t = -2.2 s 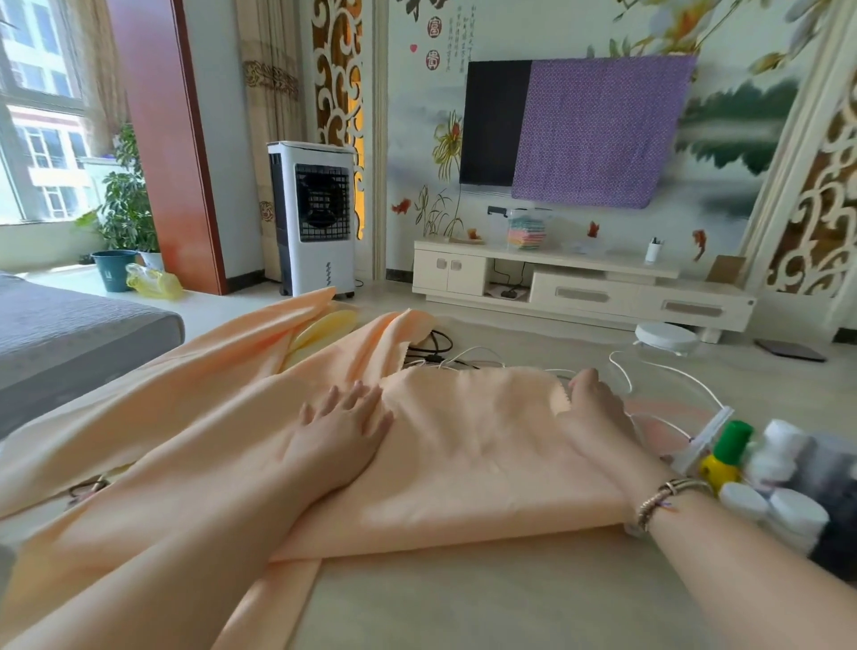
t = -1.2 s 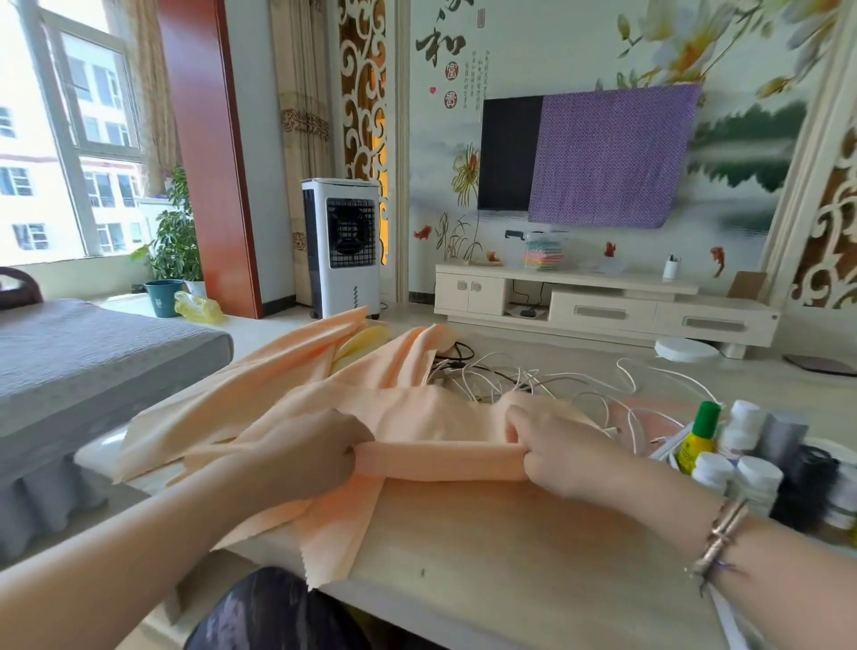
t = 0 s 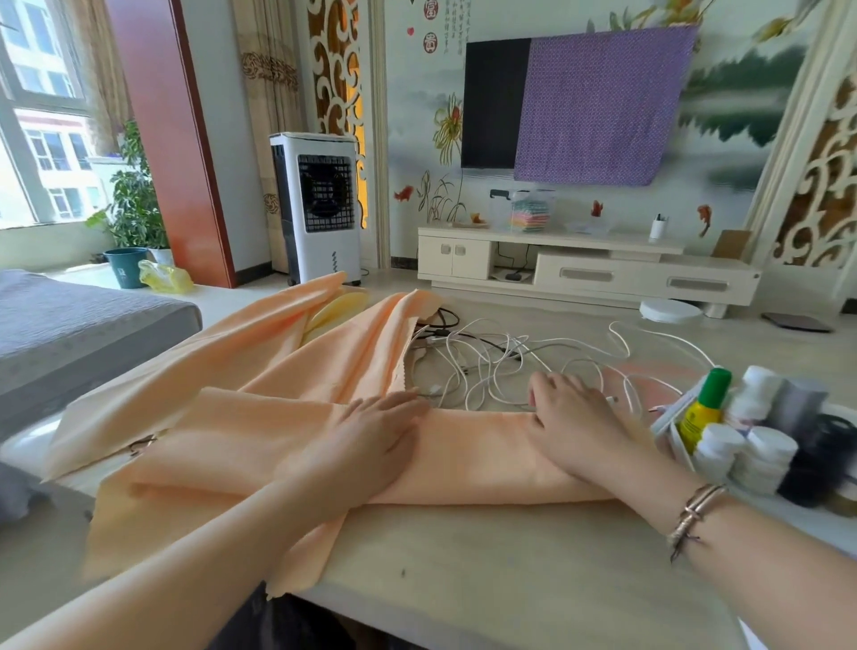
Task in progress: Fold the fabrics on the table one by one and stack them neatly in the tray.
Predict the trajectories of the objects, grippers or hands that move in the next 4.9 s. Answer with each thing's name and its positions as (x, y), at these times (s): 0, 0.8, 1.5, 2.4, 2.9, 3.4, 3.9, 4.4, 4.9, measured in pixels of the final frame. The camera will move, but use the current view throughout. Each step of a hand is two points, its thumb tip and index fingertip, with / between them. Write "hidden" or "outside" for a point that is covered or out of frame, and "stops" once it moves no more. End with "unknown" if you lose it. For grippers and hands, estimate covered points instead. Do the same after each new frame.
peach cloth: (422, 453) (421, 450) (401, 463) (385, 471) (358, 480) (328, 466) (350, 459) (444, 442) (457, 455)
left hand: (411, 422)/(437, 395) (423, 439)/(463, 397) (562, 492)/(543, 436) (392, 439)/(388, 452) (343, 430)/(354, 439) (240, 443)/(198, 446) (324, 390)/(325, 377) (402, 436)/(399, 407) (443, 476)/(460, 434)
right hand: (531, 405)/(534, 395) (612, 445)/(649, 417) (579, 374)/(580, 367) (424, 407)/(417, 395) (373, 453)/(381, 406) (366, 463)/(373, 403) (368, 473)/(365, 459) (365, 470)/(372, 417) (478, 465)/(470, 417)

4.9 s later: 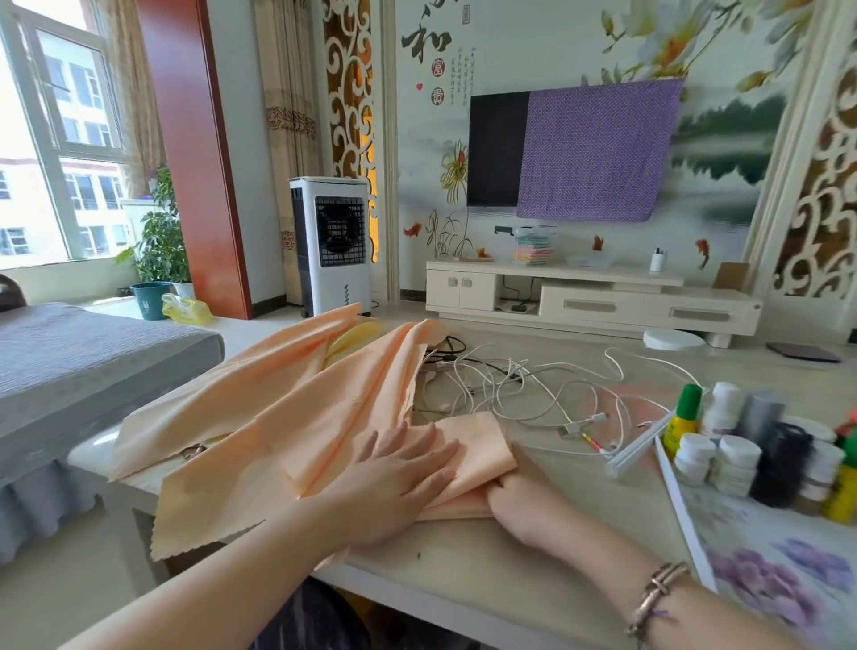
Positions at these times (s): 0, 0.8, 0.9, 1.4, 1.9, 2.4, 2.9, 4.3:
peach cloth: (462, 458) (466, 458) (466, 459) (603, 402) outside outside outside hidden
peach cloth: (288, 442) (288, 442) (288, 442) (288, 442) (288, 442) hidden hidden (318, 421)
left hand: (451, 472)/(465, 440) (484, 496)/(503, 455) (486, 493)/(509, 462) (556, 412)/(597, 359) outside outside outside (328, 427)/(343, 423)
right hand: (481, 468)/(473, 427) (505, 455)/(515, 458) (502, 455)/(525, 448) (639, 338)/(625, 341) outside outside outside (377, 423)/(379, 417)

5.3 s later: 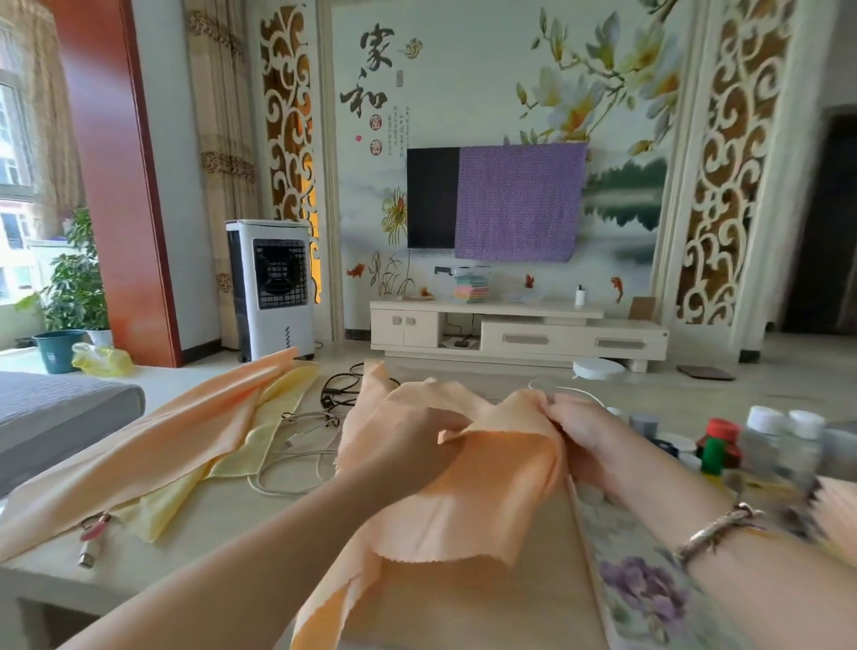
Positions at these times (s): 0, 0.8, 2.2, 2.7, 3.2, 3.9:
peach cloth: (455, 469) (499, 504) (329, 468) (341, 512) (331, 537) (358, 521)
left hand: (463, 432)/(476, 418) (380, 369)/(356, 367) (229, 488)/(228, 497) unknown
right hand: (532, 402)/(516, 408) (571, 365)/(568, 384) (496, 487)/(492, 498) (479, 463)/(477, 474) (468, 459)/(469, 469) (482, 440)/(469, 417)

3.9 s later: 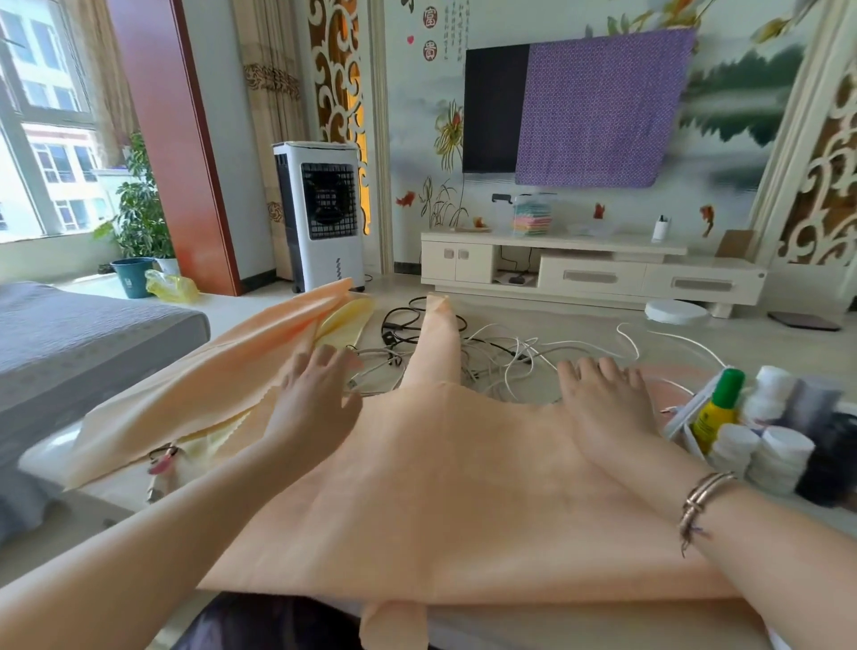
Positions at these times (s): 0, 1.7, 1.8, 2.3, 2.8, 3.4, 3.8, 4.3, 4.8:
peach cloth: (455, 496) (453, 496) (451, 487) (436, 459) (448, 459) (425, 459) (442, 469) (483, 481) (470, 478)
left hand: (361, 386)/(362, 359) (325, 477)/(351, 496) (324, 458)/(334, 482) (370, 409)/(355, 425) (394, 404)/(424, 381) (510, 471)/(505, 422) (561, 488)/(552, 436) (442, 395)/(472, 436) (464, 450)/(442, 458)
right hand: (580, 394)/(563, 365) (545, 470)/(566, 483) (535, 452)/(561, 460) (518, 408)/(527, 413) (520, 407)/(518, 392) (630, 493)/(599, 471) (651, 420)/(605, 386) (558, 474)/(496, 429) (517, 429)/(514, 400)

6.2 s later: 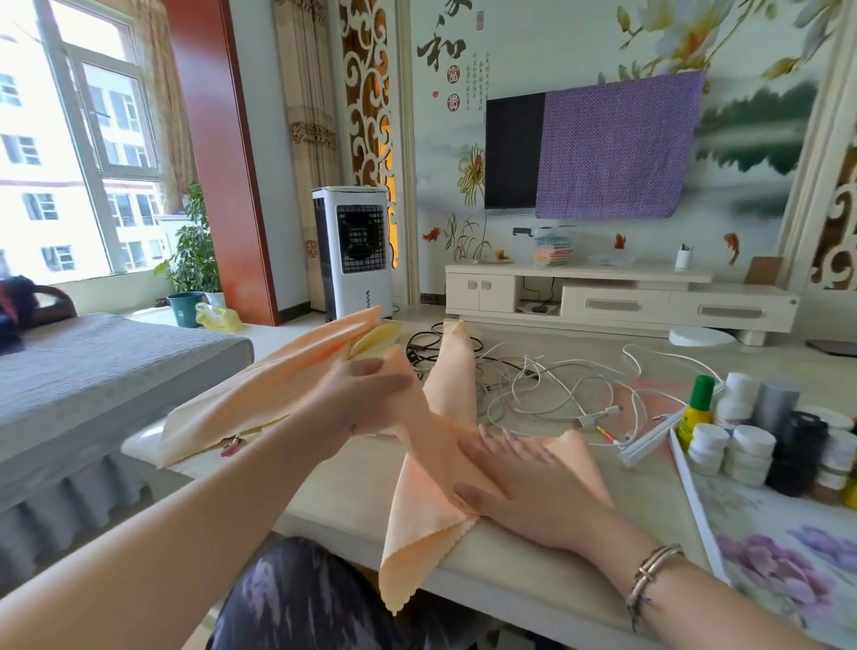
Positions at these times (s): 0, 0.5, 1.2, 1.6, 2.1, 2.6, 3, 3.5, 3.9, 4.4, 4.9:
peach cloth: (469, 449) (507, 465) (527, 455) (552, 475) (599, 412) outside outside outside outside hidden hidden
peach cloth: (431, 476) (431, 476) (431, 476) (431, 476) (431, 476) (431, 476) (431, 476) (431, 476) (431, 476) (431, 476) (438, 400)
left hand: (411, 379)/(407, 379) (517, 330)/(523, 320) (481, 387)/(474, 363) (552, 479)/(542, 436) (597, 426)/(584, 388) (820, 345)/(845, 293) outside outside outside (447, 442)/(430, 412) (461, 450)/(461, 437)
right hand: (461, 486)/(458, 430) (527, 442)/(504, 439) (523, 414)/(532, 419) (569, 473)/(587, 462) (593, 417)/(610, 388) outside outside outside outside (500, 425)/(503, 417) (474, 407)/(484, 410)

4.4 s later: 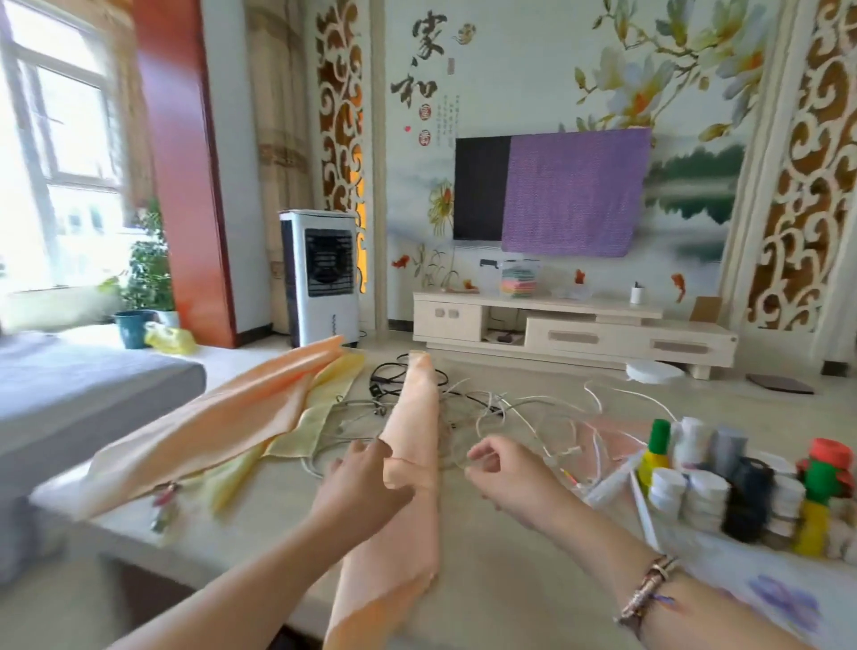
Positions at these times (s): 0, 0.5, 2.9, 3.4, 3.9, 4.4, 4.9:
peach cloth: (404, 503) (433, 483) hidden (477, 276) (443, 356) (418, 451) (418, 502)
left hand: (407, 488)/(390, 455) (421, 497)/(422, 482) unknown
right hand: (462, 470)/(466, 461) (436, 449)/(446, 451) unknown

